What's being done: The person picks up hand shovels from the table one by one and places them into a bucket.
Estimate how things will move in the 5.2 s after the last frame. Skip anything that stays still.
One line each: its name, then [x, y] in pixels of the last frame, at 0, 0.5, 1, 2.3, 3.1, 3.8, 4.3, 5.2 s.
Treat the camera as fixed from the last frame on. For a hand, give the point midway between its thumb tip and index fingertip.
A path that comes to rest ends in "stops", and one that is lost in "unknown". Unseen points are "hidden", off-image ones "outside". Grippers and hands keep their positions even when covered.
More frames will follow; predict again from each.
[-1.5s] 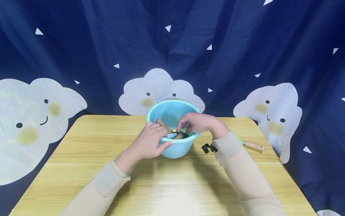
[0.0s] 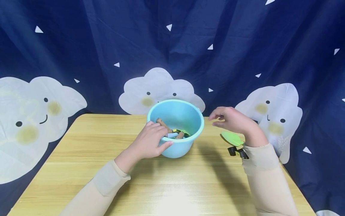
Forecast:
right hand: [212, 123] [225, 124] [234, 129] [246, 142] [247, 147] [250, 151] [250, 146] [249, 136]

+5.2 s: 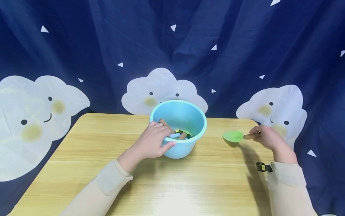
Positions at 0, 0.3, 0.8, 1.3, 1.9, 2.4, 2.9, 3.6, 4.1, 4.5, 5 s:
light green hand shovel with wooden handle: [244, 137] [242, 134] [238, 130] [233, 129] [225, 131] [221, 132] [218, 133] [223, 123] [229, 113] [232, 107] [224, 102]
right hand: [252, 138] [250, 133] [244, 128] [237, 126] [228, 127] [223, 127] [221, 128] [229, 117] [239, 107] [244, 100] [237, 97]

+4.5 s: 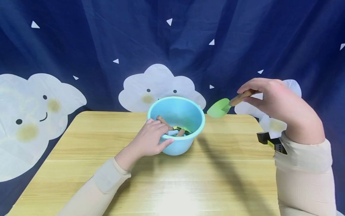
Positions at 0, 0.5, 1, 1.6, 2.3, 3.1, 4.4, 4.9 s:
light green hand shovel with wooden handle: [230, 104] [222, 99] [209, 104] [200, 111] [196, 115] [190, 121] [186, 127] [183, 128]
right hand: [243, 97] [235, 94] [219, 99] [205, 107] [198, 112] [191, 120] [187, 125] [183, 132]

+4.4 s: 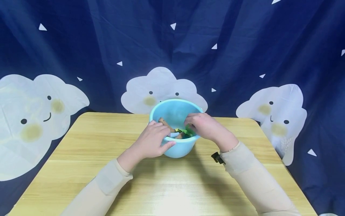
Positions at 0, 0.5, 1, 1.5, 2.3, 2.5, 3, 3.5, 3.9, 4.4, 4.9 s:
right hand: [189, 128] [185, 134] [181, 136] [180, 138] [180, 138] [180, 138] [180, 136] [184, 136] [185, 141] stops

